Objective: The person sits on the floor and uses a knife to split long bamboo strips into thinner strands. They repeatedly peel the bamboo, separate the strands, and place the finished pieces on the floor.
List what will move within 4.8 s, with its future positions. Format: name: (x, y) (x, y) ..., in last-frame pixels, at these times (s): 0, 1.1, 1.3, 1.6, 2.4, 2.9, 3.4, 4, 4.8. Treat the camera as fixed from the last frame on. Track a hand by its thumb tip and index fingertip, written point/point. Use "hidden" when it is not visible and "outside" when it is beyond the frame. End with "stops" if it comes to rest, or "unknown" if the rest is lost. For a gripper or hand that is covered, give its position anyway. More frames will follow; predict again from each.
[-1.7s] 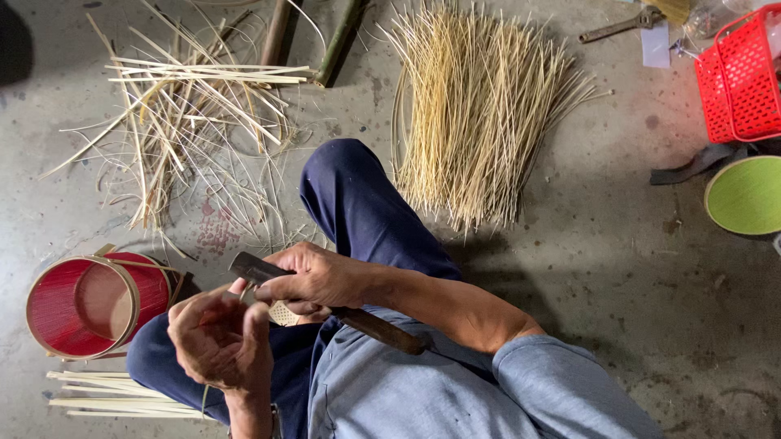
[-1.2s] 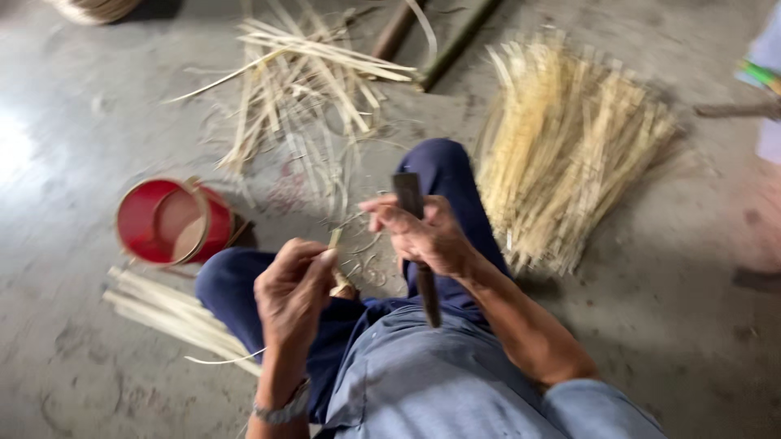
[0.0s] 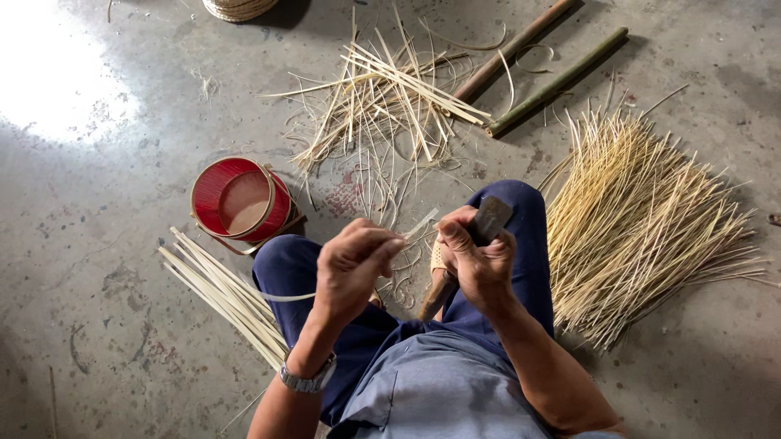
wooden-handled knife: (464, 256) (450, 244) (456, 238) (455, 245) (444, 245) (446, 243) (442, 248) (441, 251) (387, 236)
thin pale bamboo strip: (360, 265) (360, 251) (370, 258) (374, 236) (389, 226) (408, 216) (434, 206) (436, 206) (430, 162)
left hand: (399, 244)/(404, 239) (378, 222)/(380, 207) (387, 249)/(393, 246) (354, 225)/(361, 225) (370, 230)/(377, 232) (385, 242)/(392, 237) (364, 223)/(371, 223) (368, 222)/(376, 220) (286, 229)/(298, 227)
right hand: (448, 226)/(442, 233) (424, 215)/(418, 210) (429, 206)/(420, 211) (445, 202)/(437, 211) (423, 206)/(415, 213) (418, 217)/(412, 212) (419, 223)/(408, 217) (425, 227)/(413, 221) (352, 213)/(342, 214)

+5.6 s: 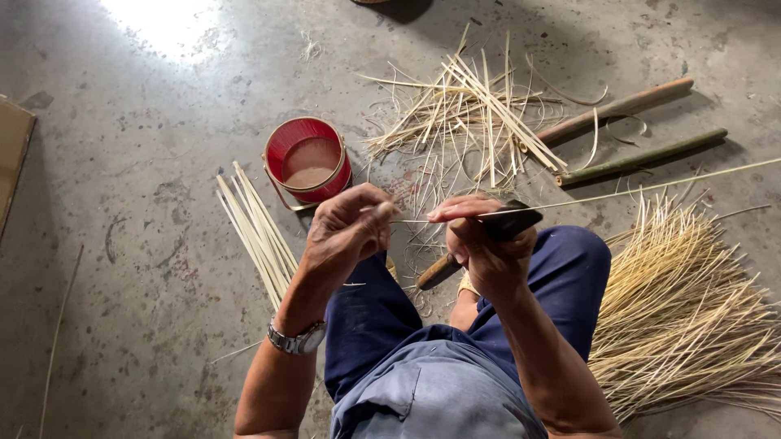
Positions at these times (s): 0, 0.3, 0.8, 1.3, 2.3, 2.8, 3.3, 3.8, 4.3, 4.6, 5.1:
wooden-handled knife: (478, 245) (484, 247) (475, 251) (487, 261) (449, 239) (448, 252) (455, 236) (458, 252) (463, 247) (461, 258) (459, 250)
thin pale bamboo strip: (525, 209) (534, 214) (524, 223) (533, 239) (466, 185) (523, 189) (527, 169) (490, 209) (539, 152) (534, 178) (496, 162)
left hand: (387, 205)/(395, 210) (383, 214)/(395, 198) (382, 232)/(391, 240) (365, 215)/(378, 212) (385, 235)/(404, 231) (362, 218)/(374, 218) (397, 239)/(407, 238) (400, 221)/(412, 217) (405, 236)/(415, 238) (400, 223)/(412, 224) (404, 233)/(413, 238)
right hand: (460, 221)/(448, 216) (473, 222)/(463, 217) (465, 233)/(456, 226) (480, 245)/(472, 240) (419, 215)/(415, 213) (430, 230)/(422, 229) (425, 216)/(420, 212) (424, 239)/(422, 228) (434, 224)/(428, 221) (440, 238)/(429, 232) (427, 230)/(423, 224)

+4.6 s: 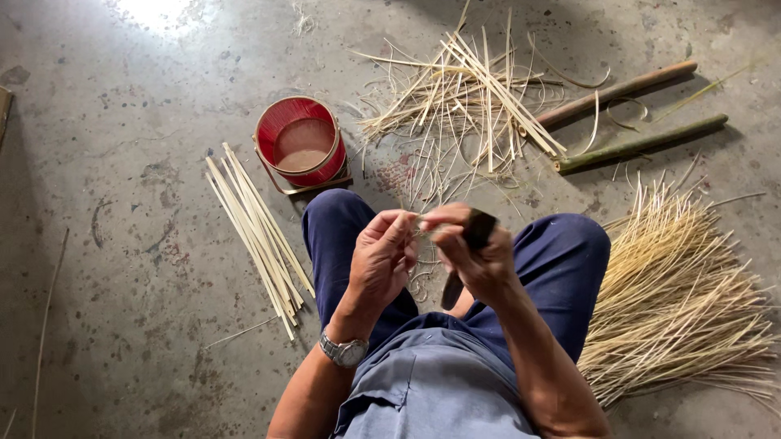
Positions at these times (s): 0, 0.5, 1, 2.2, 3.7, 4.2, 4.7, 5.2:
wooden-handled knife: (465, 257) (462, 248) (455, 255) (468, 251) (594, 329) (598, 341) (520, 303) (476, 283)
thin pale bamboo strip: (543, 174) (502, 156) (493, 145) (454, 183) (643, 285) hidden hidden hidden
left hand: (399, 217)/(411, 218) (402, 227)/(411, 232) (399, 225)/(412, 225) (390, 222)/(408, 216) (375, 239)/(375, 229) (338, 221)/(339, 214) (278, 255)/(279, 254) (308, 285)/(298, 286)
right hand: (443, 236)/(432, 229) (429, 226)/(424, 220) (418, 233)/(413, 230) (439, 222)/(431, 221) (599, 301)/(602, 303) (616, 298)/(613, 309) (534, 254)/(506, 244) (463, 256)/(449, 262)

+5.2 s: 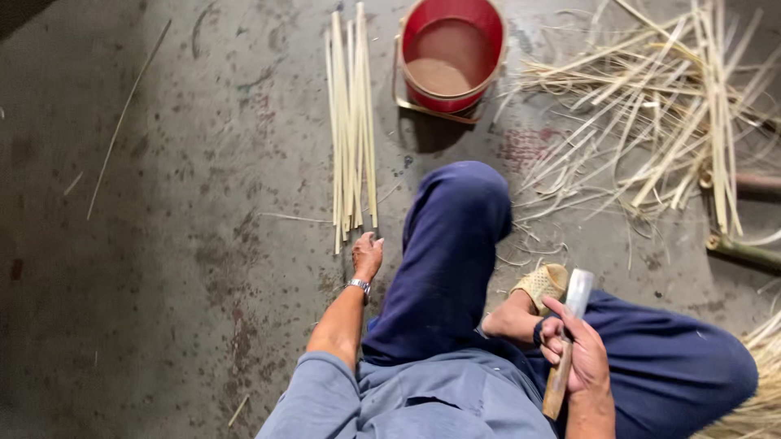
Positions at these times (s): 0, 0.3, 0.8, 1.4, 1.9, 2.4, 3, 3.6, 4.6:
wooden-handled knife: (565, 344) (580, 351) (583, 355) (570, 354) (617, 333) (635, 346) (599, 360) outside (580, 328)
wide green-backed bamboo strip: (369, 116) (369, 116) (369, 134) (388, 141) (473, 92) (691, 195) (627, 212) (615, 182) (623, 296)
left hand: (385, 230)/(374, 225) (385, 218)/(372, 218) (385, 227)/(373, 227) (399, 229)/(402, 230) (457, 258)/(465, 253) (567, 357)/(578, 346) (614, 291)/(629, 269) (578, 280)/(591, 262) (780, 339)/outside
right hand: (569, 310)/(546, 300) (580, 316)/(559, 308) (577, 324)/(558, 317) (566, 328)/(548, 320) (596, 308)/(591, 288) (604, 322)/(603, 307) (571, 343)/(566, 336) outside/(777, 380) (558, 310)/(561, 304)

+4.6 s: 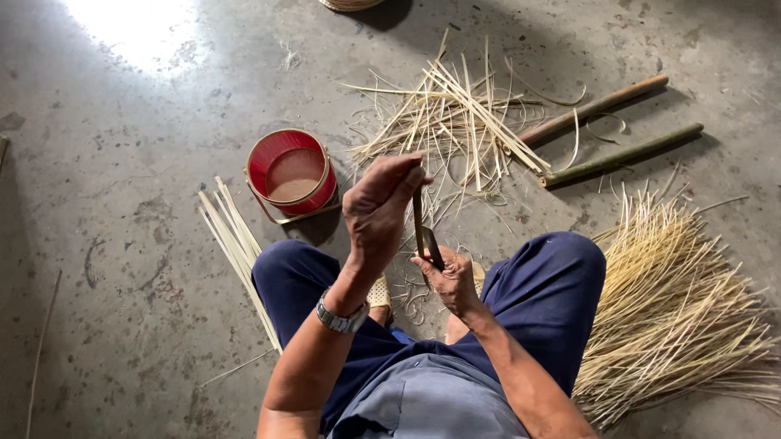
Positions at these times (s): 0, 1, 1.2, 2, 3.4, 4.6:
wooden-handled knife: (439, 265) (491, 326) (489, 323) (496, 342) (532, 301) (532, 291)
wide green-backed bamboo strip: (419, 219) (432, 284) (423, 277) (408, 268) (448, 278) (531, 214)
left hand: (417, 173)/(420, 152) (453, 319)/(461, 287) (452, 323)/(458, 289) (450, 338)/(457, 306) (451, 281)/(454, 258) (468, 265)/(473, 252)
right hand: (417, 262)/(419, 258) (474, 322)/(469, 305) (472, 327)/(464, 305) (481, 352)/(467, 323) (504, 299)/(511, 298) (501, 248)/(506, 270)

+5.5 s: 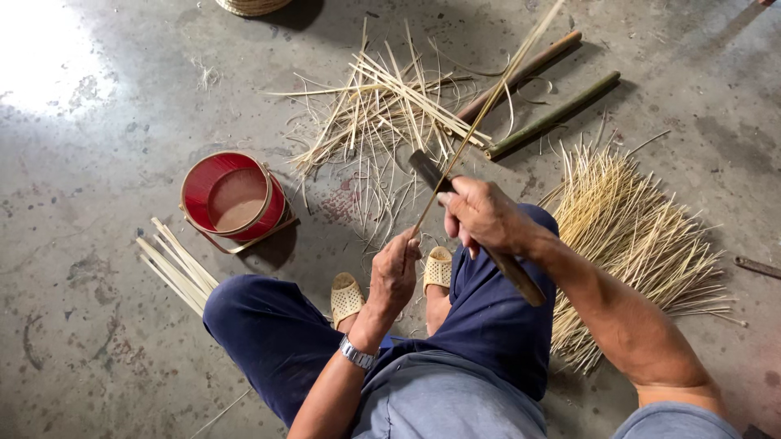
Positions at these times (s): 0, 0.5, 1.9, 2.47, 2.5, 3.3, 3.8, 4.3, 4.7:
wooden-handled knife: (476, 227) (457, 239) (422, 239) (424, 233) (420, 231) (395, 267) (452, 243) (448, 300) (448, 304)
wide green-backed bamboo strip: (473, 128) (435, 169) (427, 143) (333, 153) (336, 153) (273, 198) (352, 249) (379, 284) (369, 269)
left hand: (414, 244)/(416, 232) (406, 247)/(409, 236) (389, 260)/(403, 254) (363, 270)/(382, 261) (367, 272)/(387, 263) (105, 127)/(137, 76) (368, 245)/(369, 221) (411, 301)/(408, 273) (411, 303)/(404, 269)
right hand: (442, 196)/(449, 215) (424, 208)/(434, 223) (401, 221)/(402, 218) (399, 212)/(400, 212) (396, 207)/(394, 206) (368, 261)/(366, 262) (449, 220)/(432, 217) (433, 299)/(420, 275) (435, 303)/(424, 285)

